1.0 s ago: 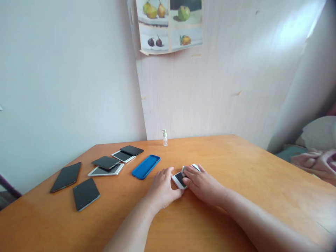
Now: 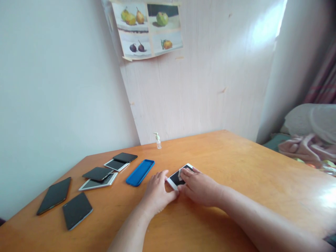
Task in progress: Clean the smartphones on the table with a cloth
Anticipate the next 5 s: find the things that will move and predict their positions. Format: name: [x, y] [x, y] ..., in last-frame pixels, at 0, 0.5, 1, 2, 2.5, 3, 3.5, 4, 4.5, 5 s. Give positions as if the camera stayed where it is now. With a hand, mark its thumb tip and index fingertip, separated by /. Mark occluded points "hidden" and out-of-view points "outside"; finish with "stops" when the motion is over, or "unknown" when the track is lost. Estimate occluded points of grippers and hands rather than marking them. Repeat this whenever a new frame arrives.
small white cleaning cloth: [181, 174] [183, 177] [181, 179] [170, 179] [169, 179] [192, 172] [173, 175] [173, 175] [175, 176] [180, 177]
left hand: [176, 191]/[169, 172] [176, 191]/[171, 176] [176, 191]/[173, 178] [176, 192]/[170, 174] stops
right hand: [180, 188]/[178, 179] [183, 194]/[183, 188] [183, 193]/[183, 192] [176, 190]/[171, 185] [175, 188]/[169, 183] [192, 178]/[193, 181] [176, 186]/[172, 182] [175, 184]/[173, 183] [176, 189]/[173, 182] [181, 192]/[180, 188]

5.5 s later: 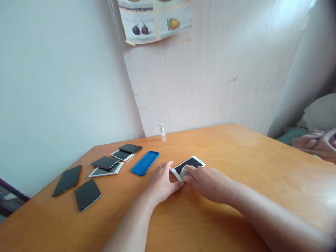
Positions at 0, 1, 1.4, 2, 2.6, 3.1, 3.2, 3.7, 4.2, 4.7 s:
small white cleaning cloth: [184, 172] [180, 163] [173, 171] [183, 160] [188, 160] [185, 179] [185, 179] [185, 172] [184, 173] [185, 170]
left hand: [180, 182]/[174, 163] [182, 183]/[172, 161] [180, 183]/[173, 161] [182, 183]/[172, 160] [183, 184]/[173, 160] [185, 185]/[175, 163] [184, 185]/[176, 165] [183, 180]/[179, 166] [183, 171]/[183, 173] [182, 172]/[185, 171]
right hand: [188, 177]/[188, 174] [183, 172]/[179, 171] [178, 179]/[172, 175] [185, 169]/[181, 164] [190, 168]/[186, 165] [192, 179]/[190, 184] [192, 175]/[191, 179] [189, 172]/[189, 177] [182, 168]/[184, 176] [185, 164]/[187, 173]

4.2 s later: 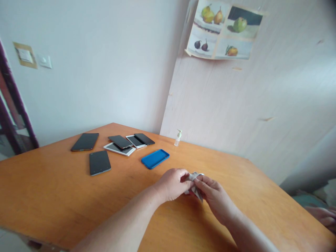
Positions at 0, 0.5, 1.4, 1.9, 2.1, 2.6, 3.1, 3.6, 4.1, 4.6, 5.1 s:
small white cleaning cloth: [195, 185] [197, 182] [196, 179] [193, 181] [192, 182] [193, 183] [191, 178] [201, 178] [189, 184] stops
left hand: [195, 182]/[192, 184] [194, 183]/[195, 183] [186, 162]/[185, 163] [194, 180]/[194, 183] [194, 179]/[194, 182] [194, 183]/[192, 176] [195, 184]/[191, 178] [191, 193]/[189, 181] [186, 191]/[186, 176] stops
right hand: [197, 179]/[193, 188] [200, 176]/[198, 186] [205, 173]/[201, 181] [204, 174]/[202, 175] [202, 175]/[199, 172] [198, 180]/[197, 184] [192, 184]/[188, 180] [202, 177]/[200, 178] [195, 189]/[188, 189] [193, 194]/[187, 187] [193, 197]/[187, 191]

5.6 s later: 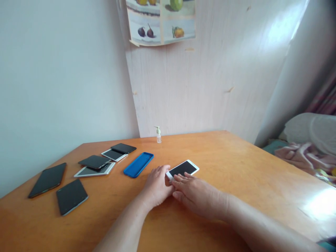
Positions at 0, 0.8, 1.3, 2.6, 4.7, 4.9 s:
small white cleaning cloth: [173, 180] hidden hidden hidden hidden [185, 169]
left hand: [175, 183]/[171, 168] [174, 186]/[170, 167] [174, 186]/[169, 165] stops
right hand: [178, 190]/[172, 183] [184, 171]/[180, 169] [181, 169]/[177, 167] [185, 168]/[182, 163] [180, 189]/[174, 184] [189, 179]/[185, 178]

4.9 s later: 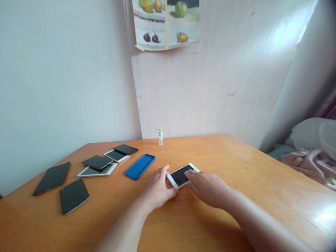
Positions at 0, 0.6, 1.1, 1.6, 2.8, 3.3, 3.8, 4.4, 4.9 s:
small white cleaning cloth: [187, 173] [190, 167] hidden hidden hidden hidden hidden hidden hidden
right hand: [190, 183]/[186, 182] [191, 173]/[188, 173] [188, 172]/[185, 172] [187, 174]/[184, 171] [188, 177]/[184, 172] [187, 177]/[184, 171] [186, 176]/[183, 173] [187, 177]/[183, 170] [184, 178]/[179, 175]

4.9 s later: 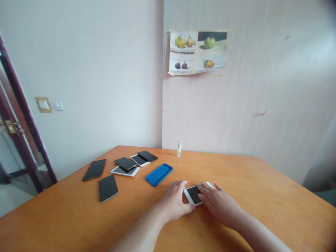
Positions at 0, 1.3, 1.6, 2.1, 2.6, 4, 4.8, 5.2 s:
left hand: [193, 209]/[188, 184] [193, 208]/[188, 183] [192, 206]/[188, 183] [191, 203]/[187, 183] [190, 203]/[187, 182] stops
right hand: [200, 196]/[195, 191] [209, 195]/[206, 193] [195, 207]/[188, 199] [193, 205]/[186, 195] [194, 203]/[188, 200] [189, 200]/[182, 190] [198, 197]/[195, 186] [206, 199]/[204, 193]

